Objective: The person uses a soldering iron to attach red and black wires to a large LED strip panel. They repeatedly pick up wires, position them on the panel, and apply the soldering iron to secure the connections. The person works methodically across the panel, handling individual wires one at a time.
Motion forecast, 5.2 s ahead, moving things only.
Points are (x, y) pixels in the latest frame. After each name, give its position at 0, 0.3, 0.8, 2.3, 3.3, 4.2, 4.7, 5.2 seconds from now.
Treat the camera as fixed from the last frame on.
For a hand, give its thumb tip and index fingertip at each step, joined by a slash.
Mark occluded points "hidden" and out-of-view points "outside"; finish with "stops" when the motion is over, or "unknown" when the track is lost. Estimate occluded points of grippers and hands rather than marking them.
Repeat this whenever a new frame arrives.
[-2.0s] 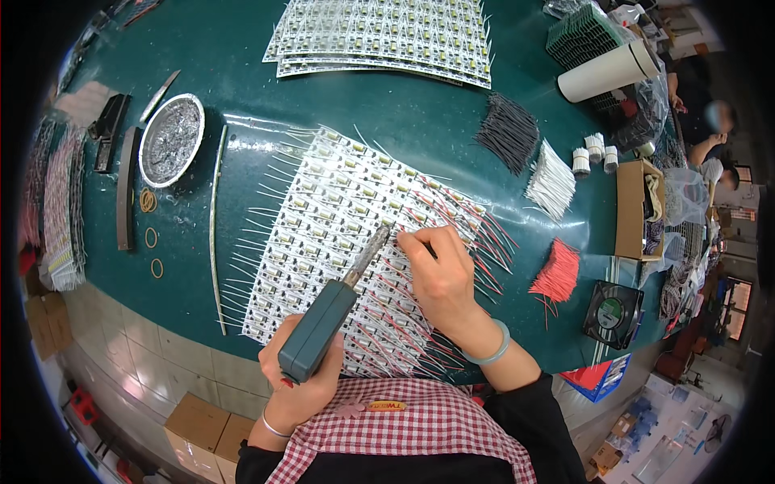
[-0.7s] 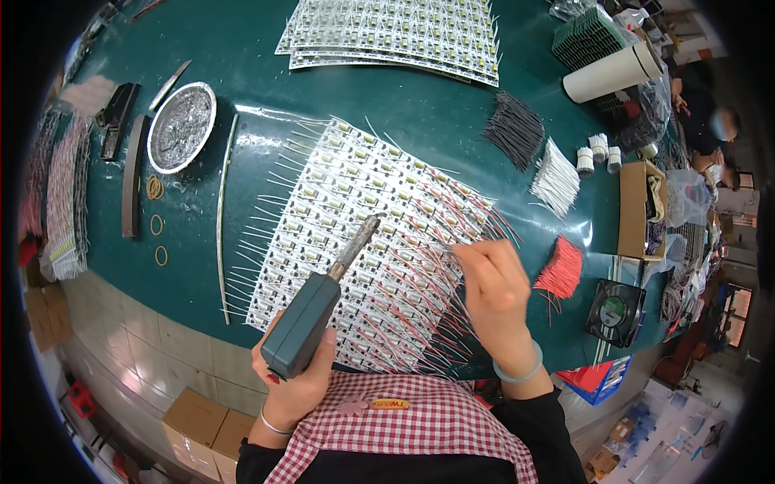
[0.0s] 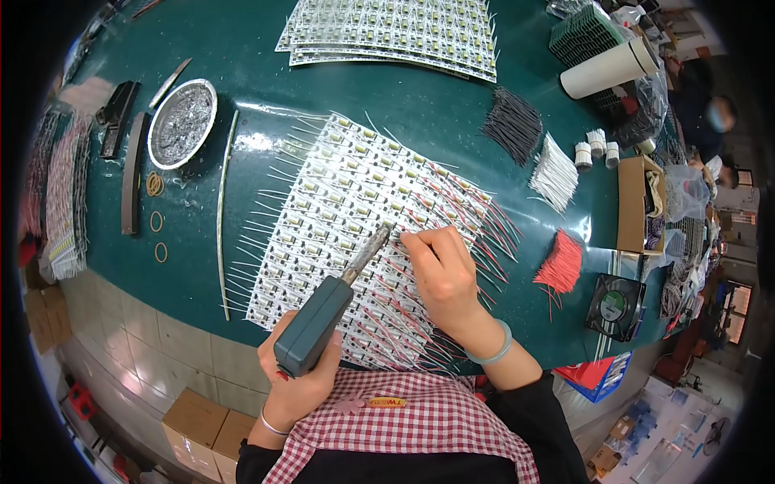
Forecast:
dark green soldering gun: (327, 305) (337, 305) (331, 311) (333, 319) (310, 324) (321, 332) (313, 334) (309, 336)
small bunch of red wires: (413, 238) (413, 239) (413, 238) (405, 250) (434, 280) (398, 267) (398, 266) (392, 264)
left hand: (334, 335)/(328, 324) (337, 334)/(327, 325) (332, 339)/(327, 330) (332, 348)/(321, 340) (319, 357)/(310, 342) (327, 358)/(317, 349) (321, 361)/(315, 354) (322, 364)/(311, 352)
right hand: (417, 256)/(409, 236) (416, 255)/(409, 236) (414, 257)/(408, 235) (406, 270)/(399, 252) (452, 295)/(444, 281) (400, 281)/(394, 265) (401, 283)/(395, 267) (408, 286)/(399, 269)

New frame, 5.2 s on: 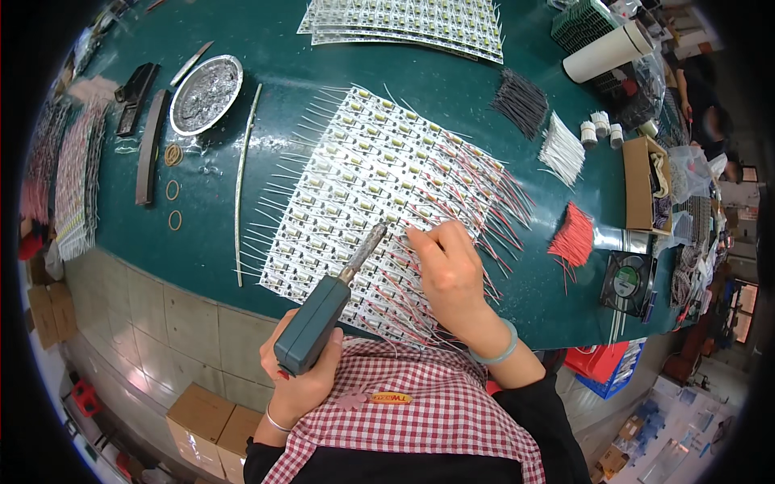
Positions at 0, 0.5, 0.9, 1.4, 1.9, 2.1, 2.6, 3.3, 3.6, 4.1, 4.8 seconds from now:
dark green soldering gun: (325, 302) (318, 307) (321, 310) (329, 313) (334, 314) (327, 319) (336, 315) (316, 322) (301, 322) (314, 327) (332, 328)
small bunch of red wires: (409, 230) (411, 249) (402, 246) (403, 248) (404, 247) (402, 248) (405, 246) (401, 244) (452, 274) (396, 262) (397, 260)
left hand: (336, 333)/(326, 319) (331, 337)/(320, 322) (332, 341)/(322, 328) (336, 344)/(328, 331) (336, 342)/(328, 336) (332, 345)/(324, 337) (337, 340)/(328, 333) (326, 349)/(316, 337) (317, 350)/(306, 339) (325, 356)/(315, 344) (332, 355)/(322, 344)
right hand: (425, 253)/(417, 234) (432, 265)/(421, 248) (410, 260)/(405, 251) (412, 256)/(405, 249) (414, 260)/(406, 248) (412, 261)/(405, 248) (409, 259)/(404, 246) (412, 258)/(405, 248) (462, 284)/(462, 274) (402, 268)/(399, 265) (402, 267)/(398, 262)

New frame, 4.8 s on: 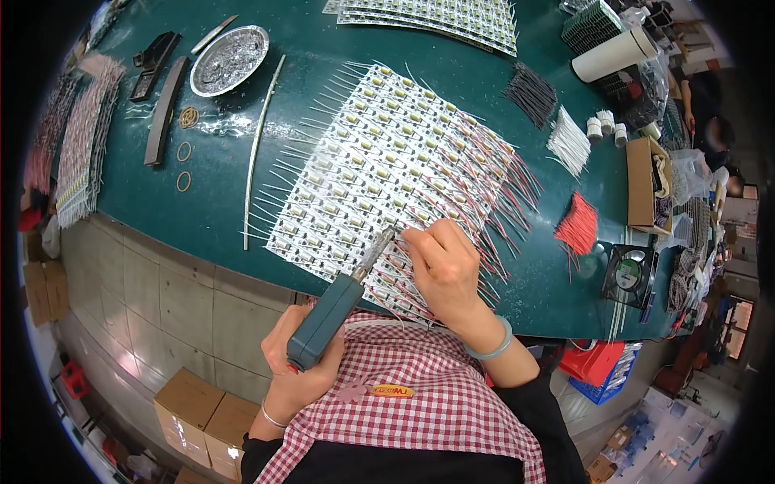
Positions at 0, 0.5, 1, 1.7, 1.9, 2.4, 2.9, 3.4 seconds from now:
dark green soldering gun: (338, 299) (338, 297) (327, 301) (307, 294) (303, 296) (318, 311) (325, 313) (314, 316)
small bunch of red wires: (408, 232) (409, 231) (409, 231) (442, 258) (432, 254) (407, 254) stops
left hand: (336, 328)/(326, 315) (334, 329)/(326, 319) (332, 331)/(326, 319) (324, 331)/(313, 317) (320, 332)/(309, 319) (324, 341)/(315, 327) (330, 342)/(319, 323) (321, 344)/(312, 330)
right hand: (412, 241)/(410, 234) (413, 242)/(411, 236) (412, 241)/(410, 235) (455, 271)/(454, 263) (447, 272)/(446, 264) (417, 266)/(416, 258) stops

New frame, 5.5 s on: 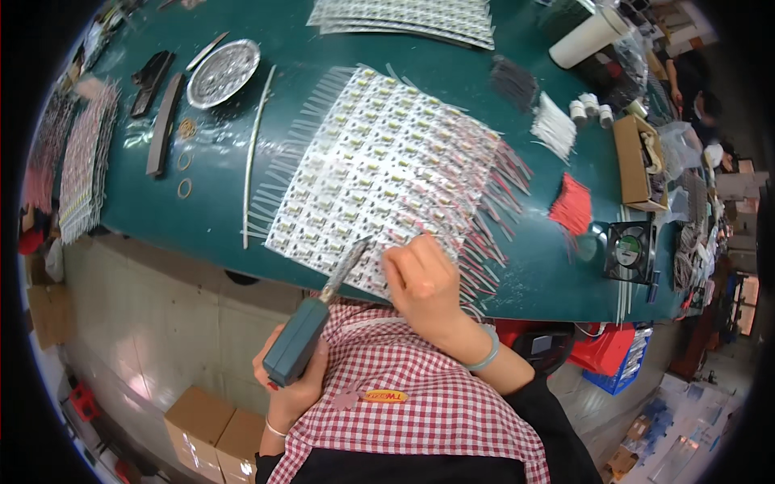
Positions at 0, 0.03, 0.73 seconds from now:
dark green soldering gun: (309, 321) (306, 318) (176, 164)
left hand: (323, 341)/(309, 331) (321, 339)/(307, 330) (202, 186)/(190, 189)
right hand: (394, 259)/(398, 263) (394, 261)/(399, 264) (510, 109)/(512, 94)

